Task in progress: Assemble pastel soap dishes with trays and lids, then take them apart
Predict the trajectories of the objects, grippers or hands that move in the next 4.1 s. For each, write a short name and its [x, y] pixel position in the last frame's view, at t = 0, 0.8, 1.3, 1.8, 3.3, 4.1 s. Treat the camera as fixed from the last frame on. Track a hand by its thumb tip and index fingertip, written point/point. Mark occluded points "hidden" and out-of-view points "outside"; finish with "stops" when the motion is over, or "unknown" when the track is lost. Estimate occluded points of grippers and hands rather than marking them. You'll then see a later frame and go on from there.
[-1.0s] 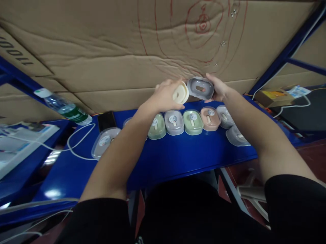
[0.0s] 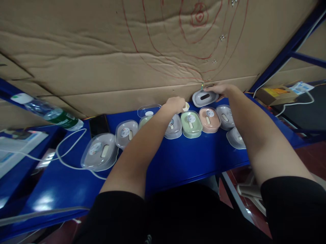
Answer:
gray oval soap dish base: [205, 98] [195, 105] [199, 105] stops
cream oval drain tray: [183, 103] [173, 112] stops
gray oval soap dish base: [235, 140] [235, 140] [235, 140] [237, 144] [146, 138] [114, 115]
cream oval drain tray: [243, 139] [243, 139] [243, 139] hidden [162, 124] hidden
clear oval soap dish lid: [235, 137] [235, 137] [235, 137] [239, 135] [170, 106] [137, 115]
right hand: [203, 92]/[205, 93] [198, 101]/[204, 99] [172, 123]/[170, 109] [230, 135]/[236, 121] [179, 118]/[173, 101] [156, 106]/[162, 105]

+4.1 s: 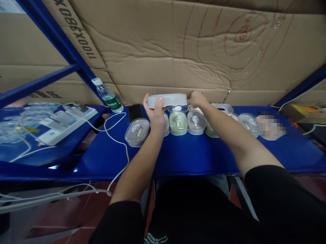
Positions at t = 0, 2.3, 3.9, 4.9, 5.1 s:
gray oval soap dish base: [167, 101] [226, 103] [223, 103] [254, 101] [254, 101]
left hand: [157, 96]/[148, 91] [204, 107]/[197, 99] [191, 102]/[189, 99] unknown
right hand: [183, 104]/[187, 104] [229, 100]/[233, 102] [221, 108]/[226, 111] [222, 111]/[221, 109] [220, 113]/[218, 111]

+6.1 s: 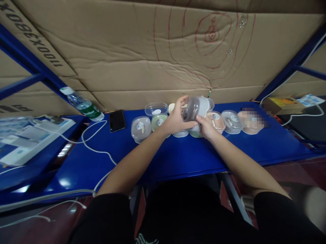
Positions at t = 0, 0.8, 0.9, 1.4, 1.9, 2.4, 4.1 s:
gray oval soap dish base: [203, 108] [201, 111] [200, 112] [198, 113] [189, 113] [158, 76] hidden
cream oval drain tray: hidden hidden hidden hidden [195, 114] [199, 98] [168, 111]
clear oval soap dish lid: [191, 108] [155, 105] [155, 106] [157, 107] [156, 108] [156, 108] hidden
left hand: [198, 125]/[190, 95] [156, 107]/[146, 101] [156, 108]/[147, 102] [155, 114]/[154, 105] [191, 128]/[186, 97] [158, 86]/[145, 54] unknown
right hand: [195, 115]/[186, 104] [198, 114]/[197, 95] [197, 115]/[196, 96] [196, 115]/[194, 96] [184, 131]/[191, 98] [202, 99]/[197, 98] [187, 88]/[185, 83]

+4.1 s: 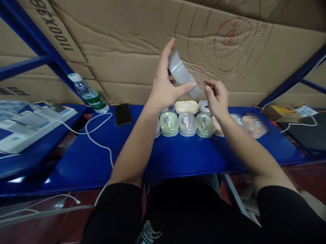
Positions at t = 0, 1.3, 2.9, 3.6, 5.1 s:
gray scalloped soap dish base: [157, 131] [157, 131] [157, 131] [157, 131] [149, 129]
clear soap dish lid: [158, 125] [158, 125] [158, 125] [158, 125] [151, 120]
right hand: [204, 87]/[200, 83] [215, 109]/[214, 106] [216, 106]/[216, 107] [212, 100]/[211, 98] [239, 107]/[241, 104]

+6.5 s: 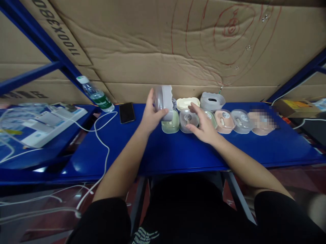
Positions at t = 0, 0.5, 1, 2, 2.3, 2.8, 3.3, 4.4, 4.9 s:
gray scalloped soap dish base: [167, 102] [183, 112] [210, 92] [203, 97] [198, 102] [183, 114] [167, 101] [160, 97] [161, 97]
cream scalloped drain tray: hidden [188, 104] hidden hidden [195, 90] [188, 106] [186, 91] [185, 102] [186, 102]
clear soap dish lid: [158, 100] [173, 111] [164, 99] stops
left hand: [173, 110]/[156, 87] [177, 116]/[170, 96] [169, 97]/[159, 88] [163, 102]/[150, 92] [172, 106]/[160, 88] [185, 122]/[174, 95] [174, 107]/[149, 85] [164, 100]/[140, 84] [166, 99]/[141, 84]
right hand: [185, 127]/[189, 101] [187, 129]/[186, 107] [203, 111]/[206, 93] [203, 110]/[203, 99] [201, 117]/[199, 103] [198, 121]/[189, 112] [198, 101]/[192, 94] [195, 104]/[192, 102] [195, 106]/[190, 106]

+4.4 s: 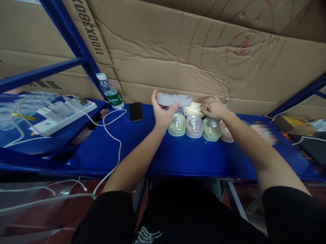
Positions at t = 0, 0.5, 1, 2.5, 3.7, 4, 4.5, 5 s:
gray scalloped soap dish base: [174, 100] [175, 100] [181, 104] [220, 105] stops
left hand: [177, 103]/[156, 87] [178, 103]/[157, 86] [185, 110]/[165, 89] [187, 111]/[175, 95] [186, 109]/[175, 94] [184, 119]/[176, 111] [179, 131]/[174, 116] [176, 133]/[174, 116]
right hand: [201, 111]/[199, 109] [201, 113]/[197, 113] [197, 109]/[194, 98] [219, 115]/[226, 102] [228, 106]/[232, 101] [226, 109]/[229, 104] [227, 112]/[228, 110] [221, 114]/[221, 112]

